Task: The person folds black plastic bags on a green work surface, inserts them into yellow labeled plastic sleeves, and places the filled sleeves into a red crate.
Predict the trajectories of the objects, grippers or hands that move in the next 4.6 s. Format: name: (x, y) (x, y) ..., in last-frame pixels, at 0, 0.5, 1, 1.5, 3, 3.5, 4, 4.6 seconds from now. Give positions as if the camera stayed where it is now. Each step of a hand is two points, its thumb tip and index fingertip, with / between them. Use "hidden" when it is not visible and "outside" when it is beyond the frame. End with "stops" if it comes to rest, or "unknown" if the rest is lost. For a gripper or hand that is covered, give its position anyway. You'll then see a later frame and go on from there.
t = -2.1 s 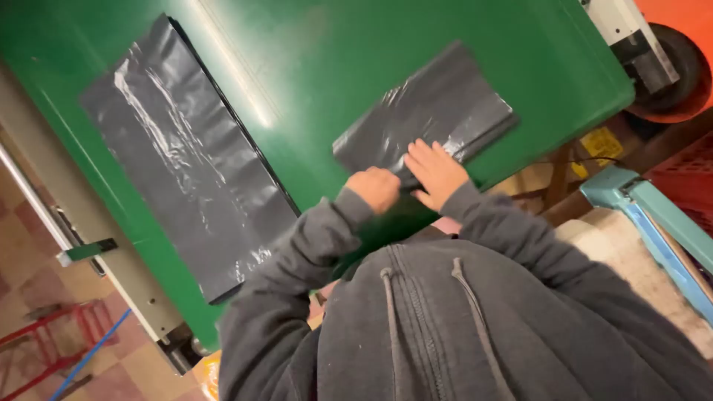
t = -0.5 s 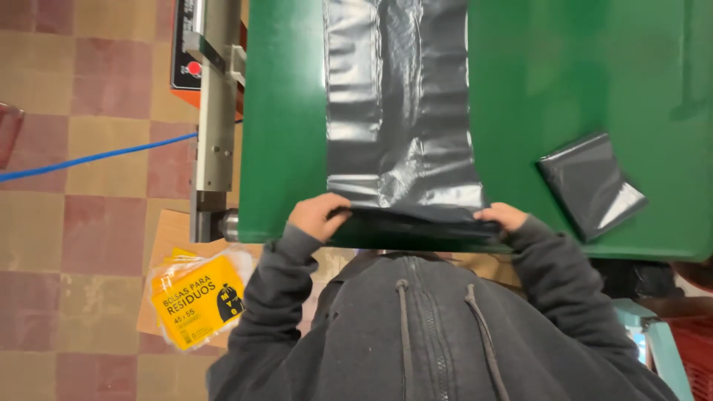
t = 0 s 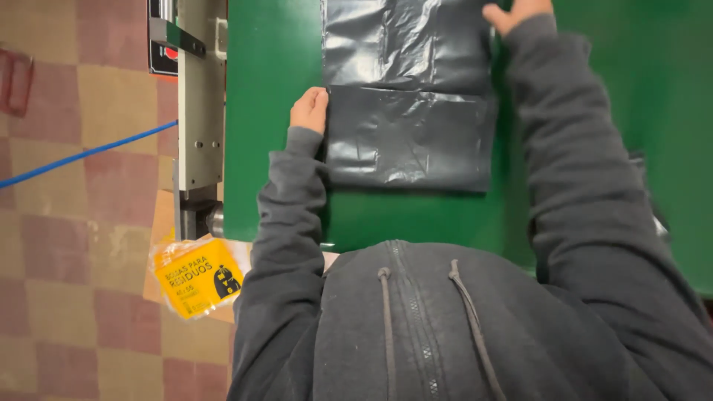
black plastic bag bundle: (407, 98) (407, 108) (409, 147) (442, 182) hidden (440, 212) (448, 232) (394, 248)
yellow labeled plastic sleeve: (200, 278) (200, 278) (200, 278) (200, 278) (201, 295) (212, 258) (360, 155) (342, 168)
left hand: (328, 93)/(330, 92) (332, 92)/(325, 91) (326, 121)/(318, 111) (401, 235)/(397, 226) (241, 271)/(236, 275) (272, 252)/(271, 249) (390, 177)/(383, 172) (398, 186)/(399, 179)
right hand: (501, 22)/(505, 5) (488, 70)/(483, 55) (460, 192)/(456, 181) (410, 236)/(403, 209) unknown

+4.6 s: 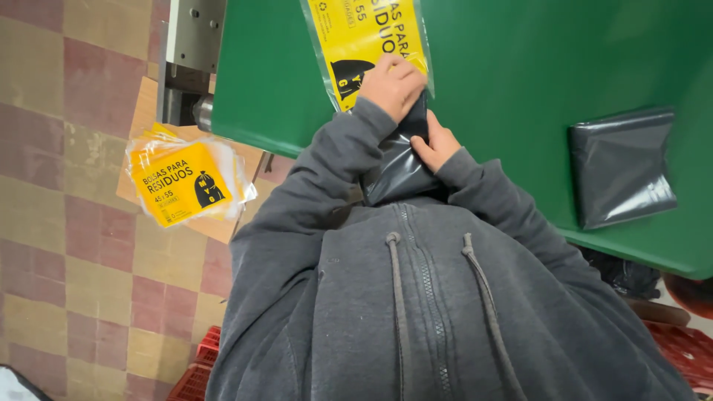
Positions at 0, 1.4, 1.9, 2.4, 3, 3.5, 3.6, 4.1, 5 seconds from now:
black plastic bag bundle: (623, 168) hidden hidden (598, 142) (579, 154) (534, 208) (514, 199) (484, 181) hidden
yellow labeled plastic sleeve: (365, 47) hidden (381, 61) stops
yellow labeled plastic sleeve: (184, 184) (184, 184) (190, 175) (165, 163) (564, 67) (576, 66) (580, 69) (575, 71) (530, 150)
left hand: (417, 91)/(420, 82) (270, 180)/(262, 177) (225, 160)/(220, 163) (153, 176)/(147, 175) (548, 121)/(550, 117) (548, 132)/(545, 124) (555, 129)/(552, 121) (556, 145)/(579, 127) (461, 184)/(460, 177)

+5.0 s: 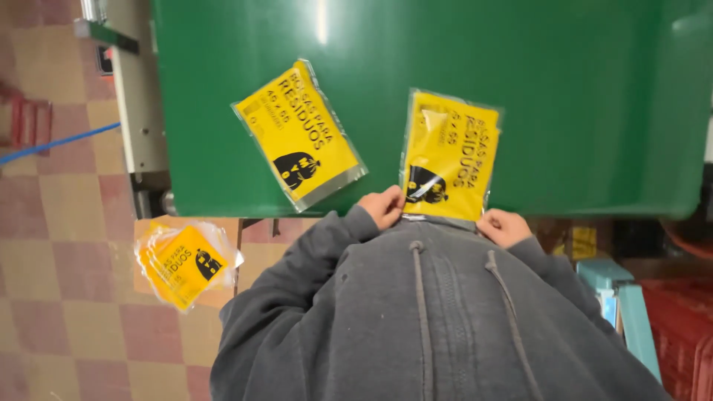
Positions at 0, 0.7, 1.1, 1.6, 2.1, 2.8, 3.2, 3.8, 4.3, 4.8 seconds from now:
yellow labeled plastic sleeve: (299, 135) (299, 135) (299, 135) (299, 135) (396, 251) (515, 393) outside (555, 400) outside outside
yellow labeled plastic sleeve: (450, 159) (255, 132) (268, 132) (275, 131) (276, 250) outside (540, 386) (567, 357) (575, 356) (579, 360)
left hand: (401, 206)/(399, 201) (248, 183)/(245, 167) (306, 130)/(285, 97) (327, 150)/(289, 102) (337, 234)/(325, 177) (530, 367)/(532, 360) (569, 349)/(560, 344) (610, 323)/(599, 312) (623, 324)/(609, 312) (630, 331)/(616, 317)
right hand: (484, 217)/(484, 223) (352, 138)/(354, 144) (357, 164)/(362, 166) (351, 166)/(356, 167) (313, 262)/(311, 257) outside outside outside outside outside

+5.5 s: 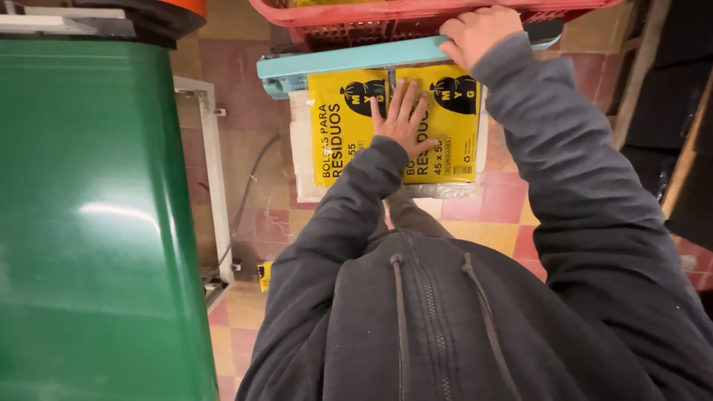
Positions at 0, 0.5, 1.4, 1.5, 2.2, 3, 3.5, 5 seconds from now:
yellow labeled plastic sleeve: (441, 125) (441, 126) (434, 126) (434, 126) (434, 126) (434, 126) (436, 127) outside
yellow labeled plastic sleeve: (349, 127) (347, 127) (348, 129) (348, 129) (348, 129) (348, 129) (359, 124) outside
light blue heat sealer: (401, 56) (395, 59) (393, 66) (393, 67) (390, 75) (395, 57) (397, 43) (397, 43)
left hand: (437, 143)/(424, 93) (437, 141)/(424, 90) (378, 205)/(362, 164) (378, 211)/(363, 171) (392, 135)/(374, 94) (386, 137)/(369, 98) (342, 115)/(326, 109) (271, 245)/(252, 239)
right hand: (445, 40)/(454, 33) (439, 47)/(444, 40) (432, 49)/(436, 45) (432, 49)/(436, 45) (437, 53)/(439, 47) (433, 42)/(444, 39) (465, 110)/(485, 103) outside

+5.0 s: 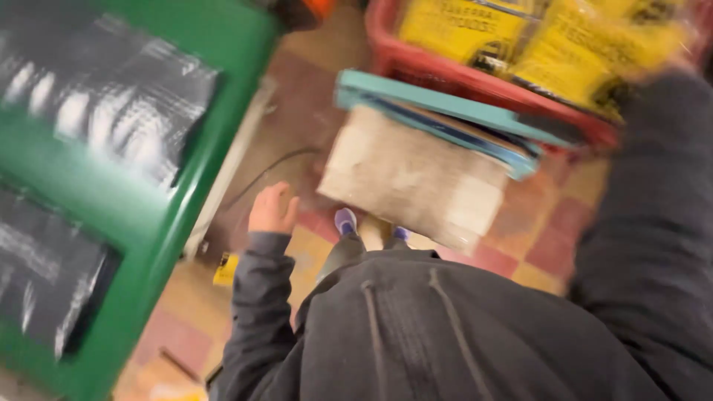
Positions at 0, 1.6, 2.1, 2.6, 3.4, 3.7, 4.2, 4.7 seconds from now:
black plastic bag bundle: (106, 89) (33, 90) (87, 89) (85, 91) (114, 95) (110, 115) (155, 127) (130, 123)
left hand: (298, 198)/(287, 184) (66, 162)/(70, 161) (94, 140)/(86, 137) (89, 140)/(78, 147) (140, 118)/(105, 94) (137, 169)/(93, 139) (112, 135)/(138, 147) (70, 204)/(51, 207)
right hand: (586, 2)/outside (122, 38)/(132, 53) unknown

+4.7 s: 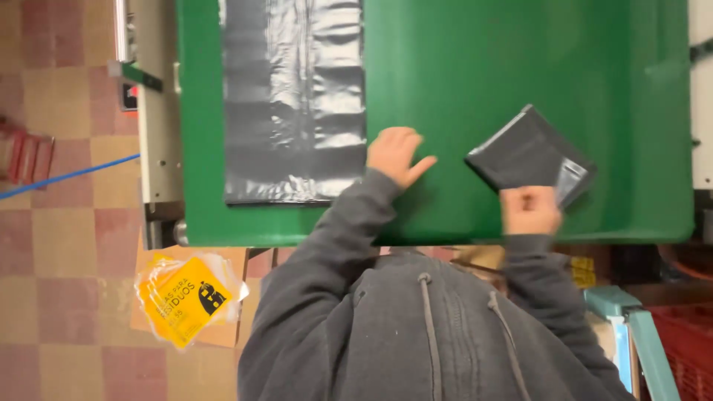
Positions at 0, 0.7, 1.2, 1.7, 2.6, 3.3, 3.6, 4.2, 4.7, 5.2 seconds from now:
yellow labeled plastic sleeve: (189, 299) (189, 299) (189, 299) (189, 299) (189, 299) (189, 299) (189, 299) (179, 306) (149, 252) (302, 140)
black plastic bag bundle: (294, 95) (320, 117) (339, 95) (336, 104) (333, 132) (385, 150) (394, 159) (403, 153) (406, 183) (399, 208)
left hand: (432, 159)/(416, 138) (261, 226)/(263, 215) (259, 103)/(255, 100) (258, 102)/(251, 105) (281, 184)/(277, 176) (335, 128)/(316, 120) (316, 169)/(308, 159) (211, 281)/(205, 285) (199, 250)/(201, 248) (332, 167)/(324, 165)
right hand: (500, 191)/(513, 195) (381, 211)/(394, 229) (374, 22)/outside (348, 21)/(353, 11) (306, 196)/(298, 160) (400, 167)/(401, 167) (369, 154)/(374, 130) (386, 161)/(393, 154) (398, 182)/(394, 165) (408, 205)/(403, 185)

